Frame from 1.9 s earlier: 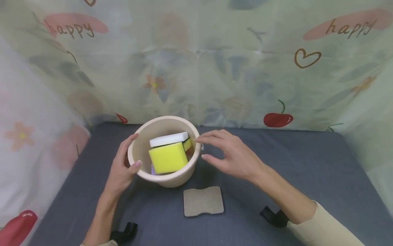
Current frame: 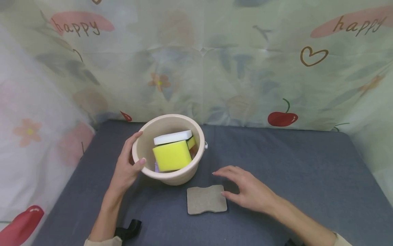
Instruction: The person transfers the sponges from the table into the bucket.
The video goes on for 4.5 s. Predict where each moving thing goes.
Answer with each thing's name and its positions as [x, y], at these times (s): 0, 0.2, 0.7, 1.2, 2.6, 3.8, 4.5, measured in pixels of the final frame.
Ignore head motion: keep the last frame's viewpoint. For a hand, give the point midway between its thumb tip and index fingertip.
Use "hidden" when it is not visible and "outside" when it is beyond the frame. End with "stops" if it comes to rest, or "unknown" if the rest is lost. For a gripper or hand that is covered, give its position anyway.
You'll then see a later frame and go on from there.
yellow sponge with grey scouring side: [206, 200] [206, 200] [206, 200] [207, 200] [206, 198] [205, 191] [201, 187]
right hand: [216, 182] [214, 186] [212, 192] [210, 196] [209, 194] [210, 190] [207, 187]

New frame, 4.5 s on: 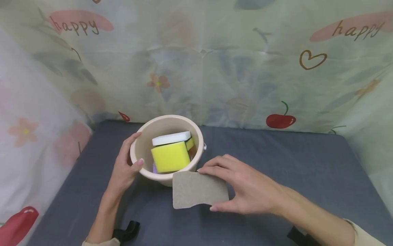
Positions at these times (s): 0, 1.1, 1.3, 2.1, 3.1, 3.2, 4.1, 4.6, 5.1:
yellow sponge with grey scouring side: [200, 189] [188, 165] [185, 160] [169, 151] [160, 145] [160, 145] [158, 158] stops
right hand: [205, 189] [193, 164] [190, 160] [175, 153] [165, 147] [164, 148] [167, 152] [181, 149] [200, 148]

